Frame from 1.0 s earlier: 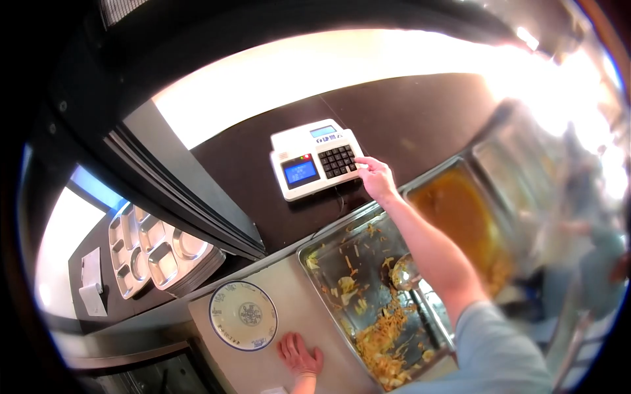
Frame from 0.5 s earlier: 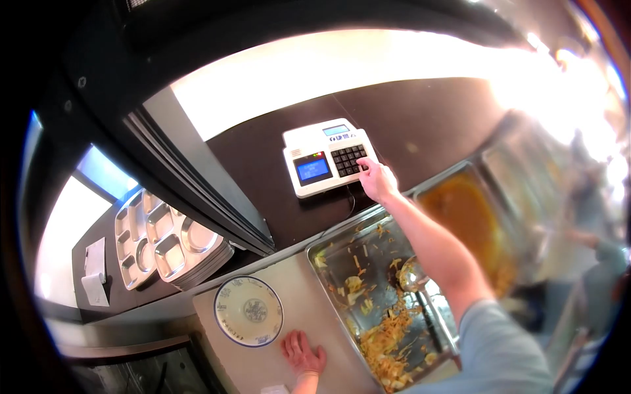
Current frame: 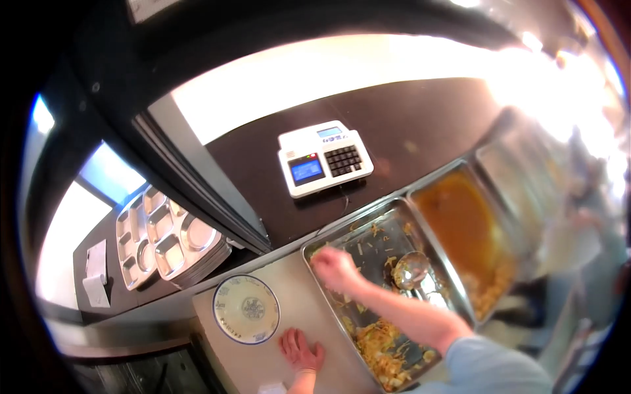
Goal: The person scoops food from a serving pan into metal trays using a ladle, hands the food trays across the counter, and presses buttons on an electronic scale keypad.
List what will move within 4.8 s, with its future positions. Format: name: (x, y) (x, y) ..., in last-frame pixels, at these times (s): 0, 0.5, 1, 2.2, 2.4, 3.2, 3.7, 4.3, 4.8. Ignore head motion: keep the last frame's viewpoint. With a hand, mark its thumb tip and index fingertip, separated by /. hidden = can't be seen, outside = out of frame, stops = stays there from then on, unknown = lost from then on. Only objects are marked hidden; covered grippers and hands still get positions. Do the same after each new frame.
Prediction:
small white crumpled paper wad: hidden (350, 388) outside outside outside outside outside outside outside
left hand: (318, 345)/(299, 332) (315, 350)/(300, 338) outside outside outside (322, 393)/(317, 391) stops
right hand: (318, 265)/(314, 262) (349, 387)/(343, 382) outside outside outside outside stops

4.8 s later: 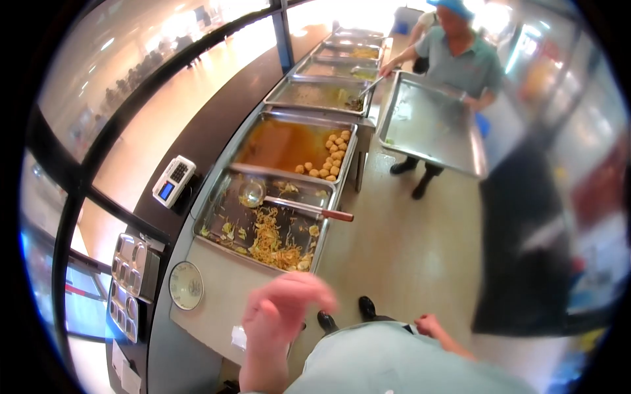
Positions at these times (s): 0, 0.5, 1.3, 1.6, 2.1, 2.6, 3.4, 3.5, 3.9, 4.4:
left hand: (260, 305)/(315, 291) outside (384, 352)/(475, 387) (388, 301)/(467, 353) (336, 301)/(336, 307) (316, 317)/(310, 317) (355, 332)/(349, 330) (353, 335)/(347, 333) (363, 379)/(361, 377) (353, 383)/(351, 369)
right hand: (415, 321)/(417, 322) (415, 325)/(417, 326) (418, 323)/(420, 324) (419, 325)/(420, 327) (416, 324)/(417, 326) (411, 324)/(412, 326) (412, 377)/(408, 381) (401, 389)/(397, 393) outside outside

